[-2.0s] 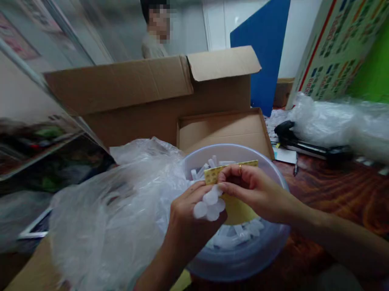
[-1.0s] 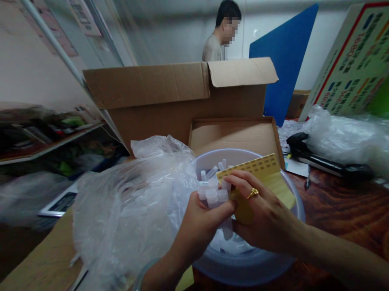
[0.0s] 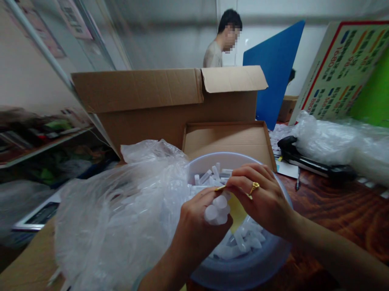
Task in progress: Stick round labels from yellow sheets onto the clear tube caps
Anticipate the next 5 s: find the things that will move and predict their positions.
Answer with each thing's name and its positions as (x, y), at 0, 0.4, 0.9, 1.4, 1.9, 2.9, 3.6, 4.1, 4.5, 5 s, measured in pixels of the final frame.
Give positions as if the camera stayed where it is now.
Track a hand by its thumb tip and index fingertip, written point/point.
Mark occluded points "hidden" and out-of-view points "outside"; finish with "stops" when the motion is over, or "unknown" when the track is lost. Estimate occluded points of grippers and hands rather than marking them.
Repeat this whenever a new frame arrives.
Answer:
yellow label sheet: (235, 207) (240, 211) (237, 177) (236, 175) (235, 175) (238, 202) (236, 207) (235, 208) (234, 207) (231, 193)
left hand: (219, 209)/(229, 200) (224, 217)/(227, 221) (224, 201)/(224, 198) (224, 197)/(220, 190) (223, 197)/(219, 186) (226, 207)/(227, 198) (225, 209)/(232, 205) (228, 206)/(233, 203) (226, 204)/(231, 201) (226, 207)/(234, 204)
right hand: (231, 186)/(227, 187) (237, 192)/(227, 190) (228, 203)/(230, 207) (225, 206)/(228, 202) (222, 205)/(227, 199) (240, 185)/(232, 183) (232, 196)/(234, 200) (232, 198)/(234, 204) (234, 202)/(235, 205) (236, 201)/(238, 210)

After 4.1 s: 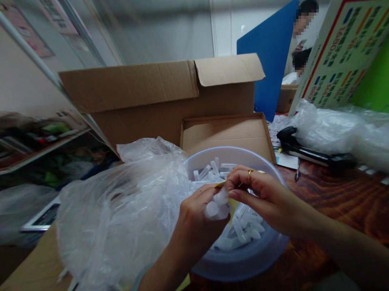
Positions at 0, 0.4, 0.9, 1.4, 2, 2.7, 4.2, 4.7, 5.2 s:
yellow label sheet: (232, 202) (231, 201) (228, 187) (228, 189) (237, 193) (232, 192) (224, 169) (225, 182) (217, 182)
bunch of clear capped tubes: (217, 205) (217, 203) (220, 207) (221, 208) (210, 202) (206, 200) (211, 198) (205, 198) (213, 200)
left hand: (225, 200)/(230, 197) (223, 199)/(228, 196) (223, 201)/(231, 198) (223, 203)/(232, 197) (225, 203)/(226, 198) (219, 202)/(217, 203) (212, 194)/(212, 184) (210, 196)/(214, 191) (219, 197)/(222, 197)
right hand: (228, 193)/(230, 198) (229, 197)/(231, 200) (232, 196)/(235, 204) (230, 193)/(231, 200) (224, 212)/(212, 200) (234, 172)/(231, 173) (213, 209)/(222, 198) (234, 164)/(234, 165) (224, 203)/(227, 204)

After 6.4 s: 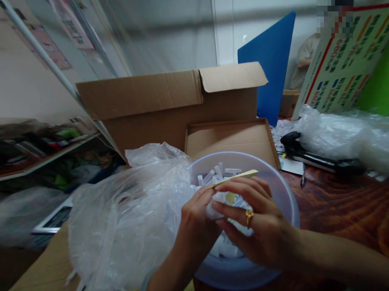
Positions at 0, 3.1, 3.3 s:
yellow label sheet: (233, 179) (231, 183) (225, 198)
left hand: (220, 202)/(227, 193) (146, 166)/(151, 160) (193, 182)/(187, 162)
right hand: (225, 218)/(215, 205) (234, 170)/(229, 171) (230, 180)/(225, 182)

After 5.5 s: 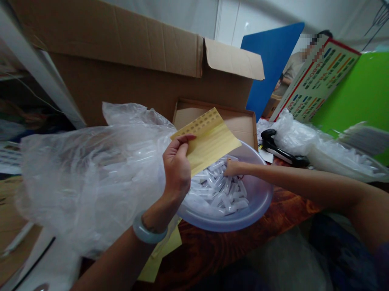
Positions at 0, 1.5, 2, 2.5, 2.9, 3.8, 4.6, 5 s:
yellow label sheet: (207, 141) hidden hidden hidden (223, 142) (230, 147) (230, 147) (228, 144)
bunch of clear capped tubes: hidden hidden hidden (221, 147) (206, 153) (201, 156) (199, 159) (198, 160)

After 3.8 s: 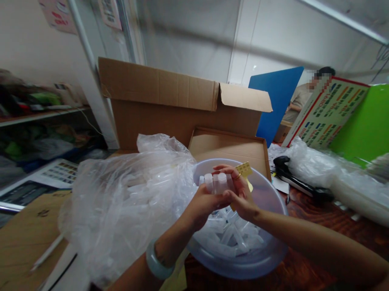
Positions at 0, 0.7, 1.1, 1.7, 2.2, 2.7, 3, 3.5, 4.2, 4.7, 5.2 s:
yellow label sheet: (243, 176) (243, 176) (240, 173) (240, 189) (240, 184) (232, 181) (232, 181) (239, 183) (242, 189) (234, 186) (233, 185)
bunch of clear capped tubes: (216, 184) (213, 187) (213, 188) (226, 195) (223, 191) (229, 197) (229, 197) (229, 197) (225, 194) (234, 206) (233, 205)
left hand: (238, 196)/(234, 186) (222, 186)/(221, 183) (227, 191)/(224, 192) (229, 197)/(227, 204) (226, 193)/(225, 199) (235, 194)/(233, 194) (235, 194)/(232, 195) (233, 194)/(232, 197) (229, 194)/(227, 202) (234, 199)/(240, 191) (233, 198)/(237, 190)
right hand: (226, 184)/(220, 178) (204, 197)/(202, 182) (219, 195)/(210, 188) (243, 176)/(243, 174) (257, 175)/(258, 178) (248, 183)/(248, 185) (247, 184)/(247, 184) (255, 174)/(253, 171) (252, 175)/(251, 177) (243, 194)/(245, 197) (241, 192)/(242, 195)

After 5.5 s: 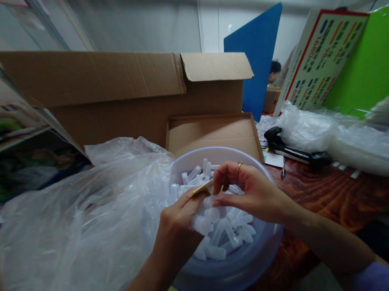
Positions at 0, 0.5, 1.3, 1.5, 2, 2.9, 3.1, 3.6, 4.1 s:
yellow label sheet: (205, 188) (211, 181) (213, 187) (213, 189) (206, 186) (204, 187) (203, 185) (214, 189) (217, 196)
bunch of clear capped tubes: (207, 214) (196, 214) (201, 203) (199, 202) (201, 203) (200, 204) (201, 203) (197, 199) (203, 202)
left hand: (208, 204)/(211, 192) (210, 201)/(207, 196) (200, 201)/(200, 211) (200, 199)/(199, 211) (203, 202)/(205, 202) (204, 200)/(205, 204) (204, 201)/(205, 206) (200, 197)/(198, 209) (204, 204)/(203, 211)
right hand: (210, 204)/(216, 191) (209, 217)/(198, 206) (226, 165)/(226, 168) (228, 167)/(226, 170) (215, 197)/(217, 200) (213, 197)/(213, 198) (208, 208)/(211, 187) (230, 163)/(229, 165) (217, 195)/(221, 199)

